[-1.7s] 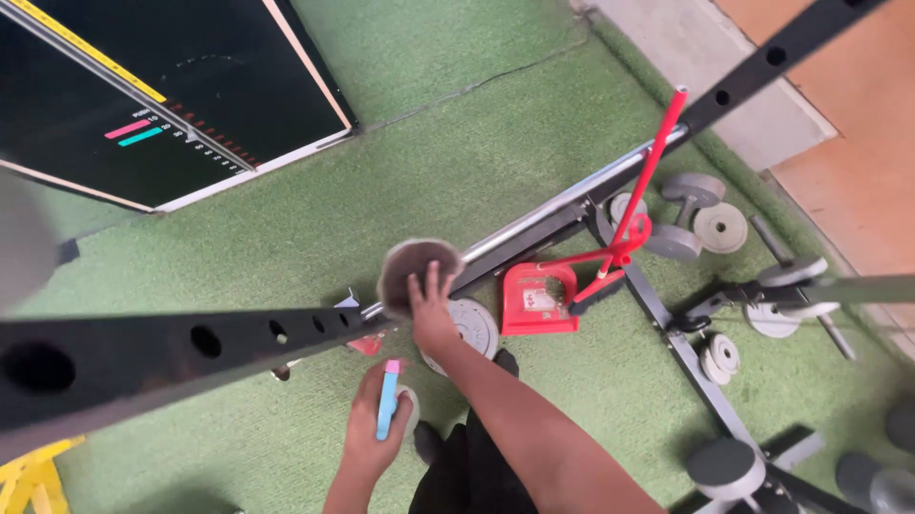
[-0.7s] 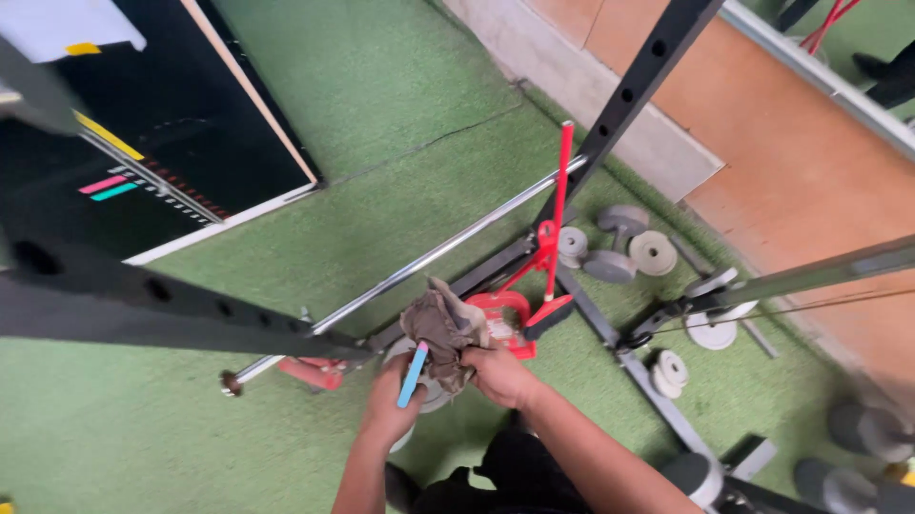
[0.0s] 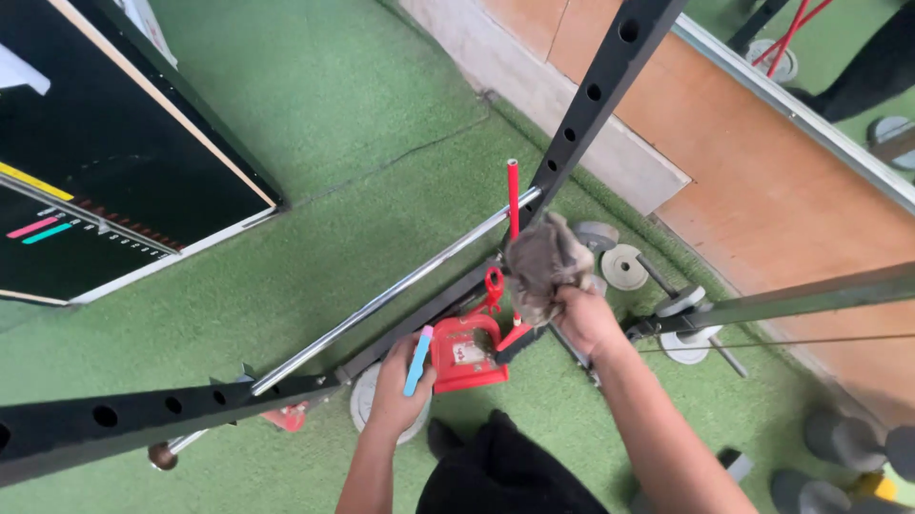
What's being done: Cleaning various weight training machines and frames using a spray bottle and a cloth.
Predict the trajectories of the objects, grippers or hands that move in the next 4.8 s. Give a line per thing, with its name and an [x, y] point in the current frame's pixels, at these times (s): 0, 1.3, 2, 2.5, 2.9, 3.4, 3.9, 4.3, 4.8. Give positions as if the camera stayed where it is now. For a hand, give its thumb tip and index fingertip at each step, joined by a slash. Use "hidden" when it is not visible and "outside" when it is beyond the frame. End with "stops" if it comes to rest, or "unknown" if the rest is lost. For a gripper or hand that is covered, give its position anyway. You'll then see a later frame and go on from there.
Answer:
light blue spray bottle with pink nozzle: [416, 368] [447, 275] [484, 246] [553, 247] [625, 187] [615, 186] [624, 161] [619, 142] [601, 139]
gray-brown cleaning cloth: [546, 266] [493, 196] [502, 213] [577, 181] outside [615, 79] outside outside outside
left hand: [430, 366]/[426, 337] [456, 271]/[438, 251] [488, 248]/[478, 230] [568, 235]/[562, 219] [636, 174]/[632, 148] [626, 170]/[622, 152] [634, 146]/[630, 127] [628, 131]/[628, 106] [612, 127]/[610, 105]
right hand: [555, 292]/[549, 263] [508, 212]/[494, 190] [519, 234]/[505, 233] [594, 188]/[574, 184] outside [619, 117]/[614, 71] outside outside outside

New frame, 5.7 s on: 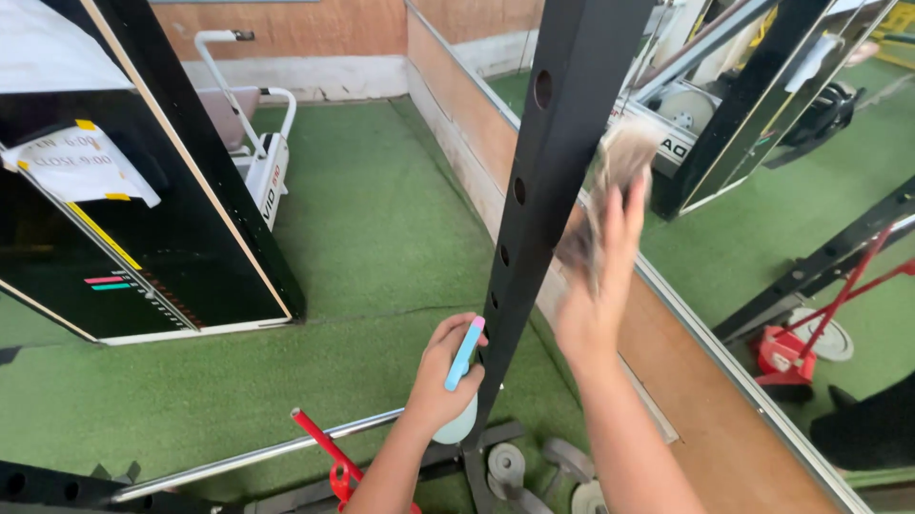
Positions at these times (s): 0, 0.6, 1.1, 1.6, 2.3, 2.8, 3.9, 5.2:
light blue spray bottle with pink nozzle: [460, 377] [468, 398] [458, 404] [422, 450] [434, 386] [435, 389] [442, 389] [430, 484]
gray-brown cleaning cloth: [608, 193] [533, 367] [547, 332] [485, 389] [543, 242] [478, 355] [525, 321] [473, 433]
left hand: [474, 367]/[480, 344] [479, 388]/[486, 368] [470, 401]/[474, 370] [434, 450]/[439, 421] [442, 387]/[449, 363] [443, 394]/[451, 365] [451, 391]/[457, 366] [442, 487]/[438, 466]
right hand: [586, 246]/[613, 187] [534, 381]/[522, 380] [512, 346]/[506, 338] [503, 376]/[489, 367] [510, 286]/[507, 248] [471, 390]/[467, 369] [542, 314]/[535, 305] [496, 467]/[479, 452]

